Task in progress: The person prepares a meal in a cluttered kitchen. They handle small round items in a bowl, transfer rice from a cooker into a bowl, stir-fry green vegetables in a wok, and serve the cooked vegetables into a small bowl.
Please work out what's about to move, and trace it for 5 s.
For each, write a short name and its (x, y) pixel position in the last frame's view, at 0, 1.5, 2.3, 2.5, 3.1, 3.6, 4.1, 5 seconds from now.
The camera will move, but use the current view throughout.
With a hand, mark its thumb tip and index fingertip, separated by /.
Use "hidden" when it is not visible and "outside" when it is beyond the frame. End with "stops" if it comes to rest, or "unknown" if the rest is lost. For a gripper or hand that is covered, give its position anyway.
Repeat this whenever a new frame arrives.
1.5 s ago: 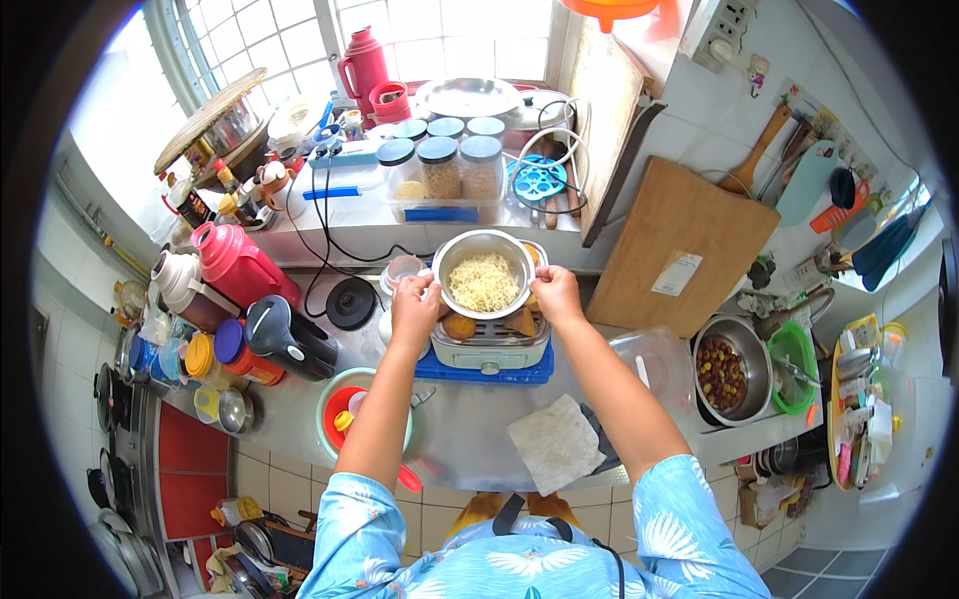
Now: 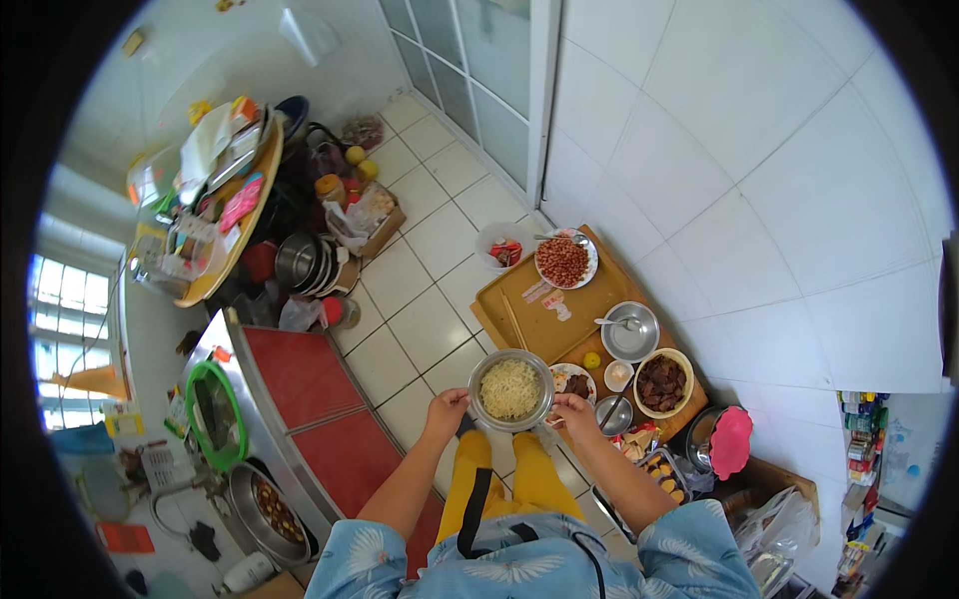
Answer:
steel bowl of pale noodles: (511, 389) (521, 291) stops
left hand: (467, 398)/(469, 394) (425, 441)/(424, 438) (479, 563)/(476, 556) (485, 590)/(484, 583) outside outside outside outside
right hand: (554, 406)/(550, 401) (580, 481)/(584, 482) (527, 458)/(517, 453) (514, 476)/(507, 472) outside outside (581, 493)/(586, 492) (559, 449)/(564, 445)

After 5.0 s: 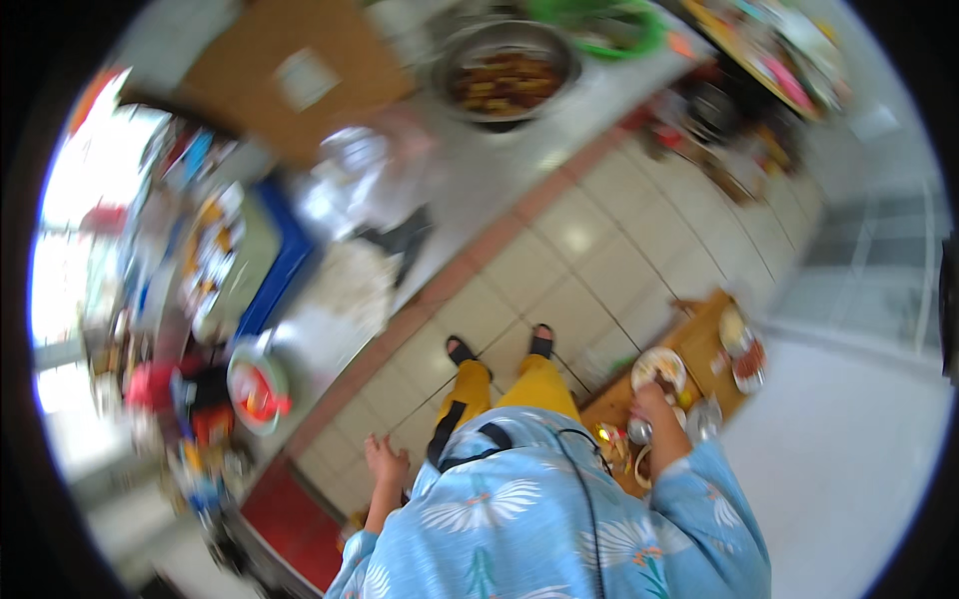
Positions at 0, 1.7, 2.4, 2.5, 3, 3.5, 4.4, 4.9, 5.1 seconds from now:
black wok lid: hidden (224, 569) (224, 569) (224, 569) (224, 569) (224, 569) (204, 556) (187, 518) (195, 521)
left hand: (401, 452)/(385, 437) (408, 511)/(410, 511) (356, 563)/(360, 561) (355, 562)/(358, 560) (353, 549)/(356, 549) (343, 562)/(344, 562) (342, 564)/(345, 563) (325, 569)/(328, 567) (324, 571)/(327, 570)
right hand: (631, 387)/(631, 390) (311, 466)/(313, 466) (238, 563)/(235, 568) (222, 574)/(218, 580) outside outside (204, 561)/(204, 560) (200, 532)/(198, 529) (206, 532)/(205, 530)

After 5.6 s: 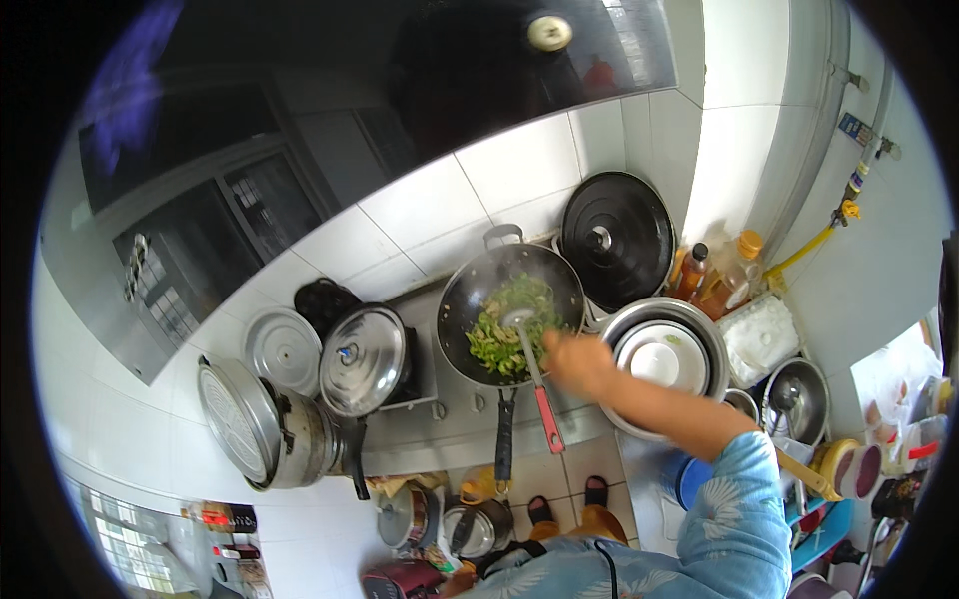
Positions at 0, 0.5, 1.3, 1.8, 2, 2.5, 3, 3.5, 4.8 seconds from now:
metal spatula with red handle: (536, 380) (578, 320) (580, 355) (567, 324) (575, 322) (524, 363) (584, 352) (563, 328) (529, 316)
black wok with green vegetables: (511, 314) (519, 306) (508, 313) (506, 314) (503, 316) (498, 320) (494, 322) (492, 323) (490, 329)
left hand: (470, 567)/(471, 564) (512, 449)/(526, 443) (522, 456)/(532, 448) (523, 462)/(529, 443) (523, 464)/(524, 439) (521, 465)/(521, 439) stops
right hand: (562, 355)/(562, 335) (590, 373)/(591, 348) (660, 388)/(628, 362) (610, 367)/(596, 335) (588, 357)/(586, 328) (588, 387)/(561, 367) (657, 366)/(630, 346) (590, 368)/(585, 341) (569, 347)/(556, 326)

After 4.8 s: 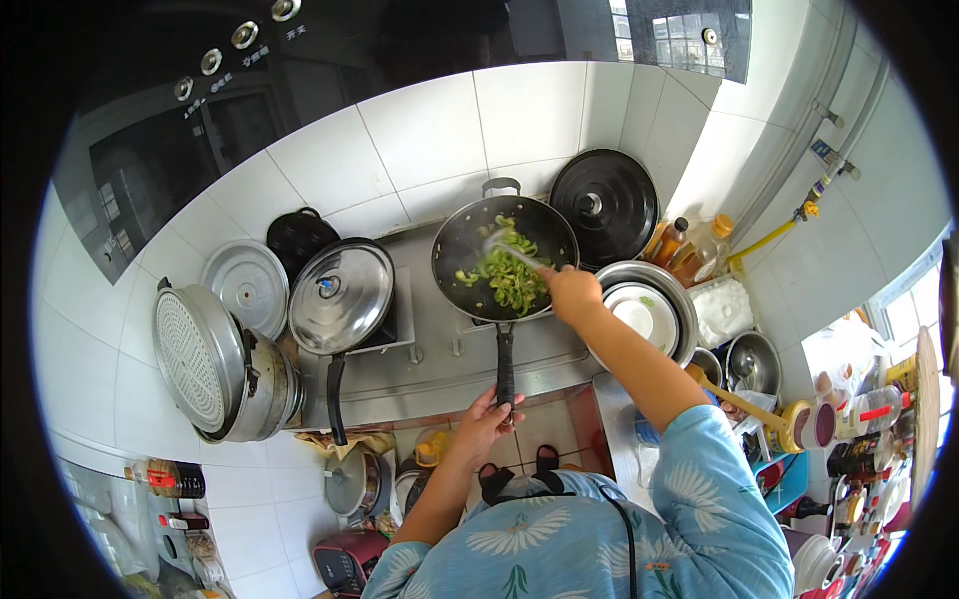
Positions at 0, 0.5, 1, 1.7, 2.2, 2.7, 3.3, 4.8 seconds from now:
metal spatula with red handle: (526, 261) (581, 311) (546, 292) (553, 331) (553, 331) (553, 331) hidden hidden
black wok with green vegetables: (505, 259) (497, 262) (553, 265) (566, 326) (566, 326) (566, 326) hidden hidden
left hand: (507, 405)/(506, 383) (508, 405)/(510, 384) (476, 388)/(494, 388) (515, 425)/(523, 438) (578, 475)/(577, 484) (632, 592)/(622, 595) (669, 564)/(657, 565) outside
right hand: (559, 293)/(547, 274) (625, 337)/(605, 315) (546, 353)/(549, 319) (617, 555)/(630, 547) outside outside outside outside

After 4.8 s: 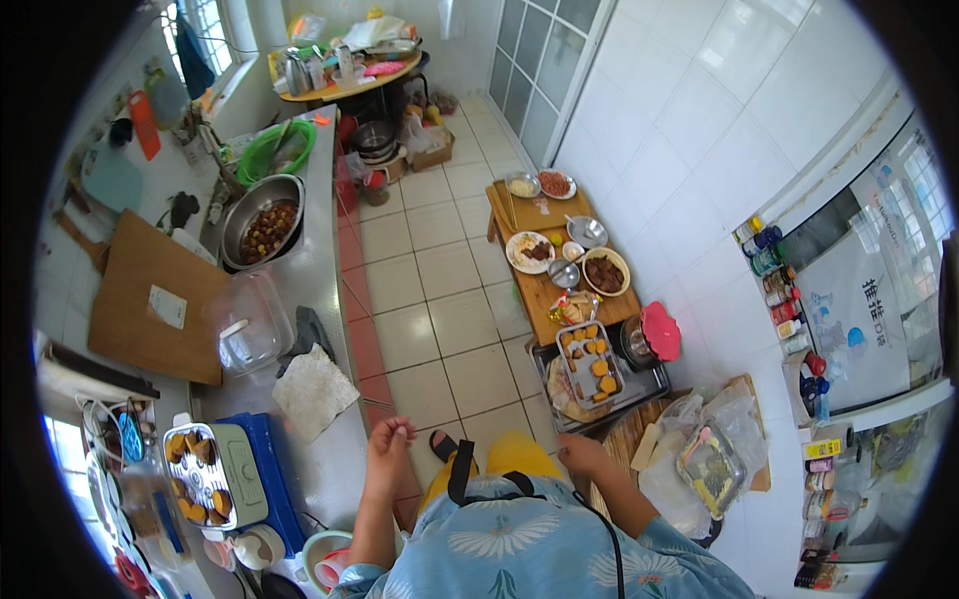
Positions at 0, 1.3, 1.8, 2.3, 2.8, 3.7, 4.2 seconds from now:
left hand: (402, 431)/(408, 425) (446, 330)/(436, 321) (431, 285)/(424, 282) (352, 390)/(345, 390) (386, 318)/(387, 321) (354, 295)/(357, 299) (347, 297)/(354, 304)
right hand: (558, 457)/(557, 441) (573, 329)/(572, 321) (559, 342)/(559, 337) (570, 362)/(570, 364) (560, 338)/(559, 338) (524, 295)/(523, 300) (512, 310)/(513, 311)

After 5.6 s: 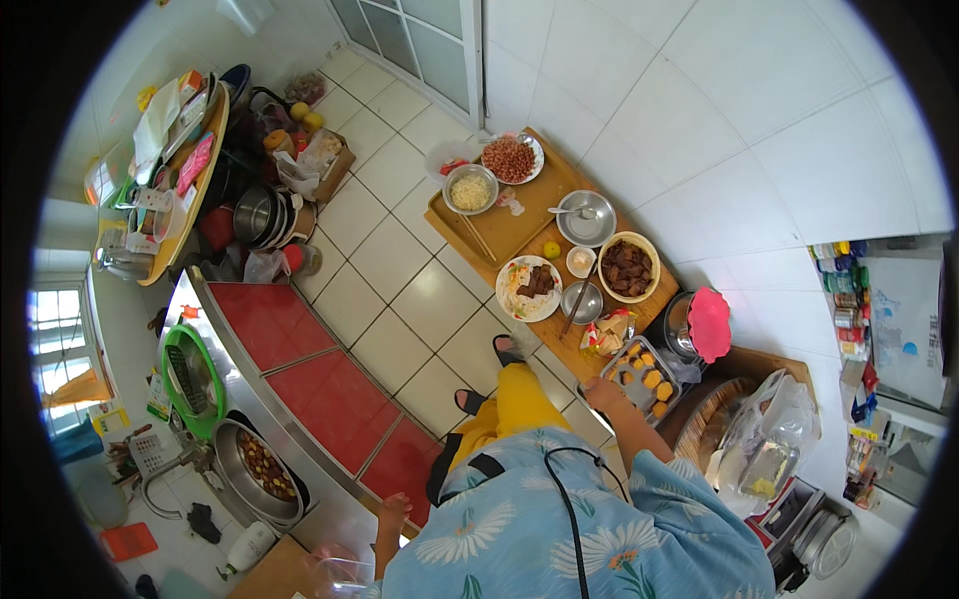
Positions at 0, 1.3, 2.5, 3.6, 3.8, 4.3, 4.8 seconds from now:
small empty steel bowl: (581, 302) (581, 311) (413, 477) outside outside (209, 594) outside
dark chopsticks: (575, 305) (593, 323) (426, 449) (385, 588) (322, 548) (286, 493) (296, 517)
left hand: (398, 494)/(402, 493) (442, 464)/(444, 460) (432, 508)/(405, 478) outside outside (230, 586)/(212, 593) outside
right hand: (586, 391)/(588, 392) (582, 337)/(581, 342) (465, 444)/(472, 445) (410, 562)/(408, 561) (353, 526)/(352, 525) (312, 474)/(310, 474) (296, 509)/(293, 506)

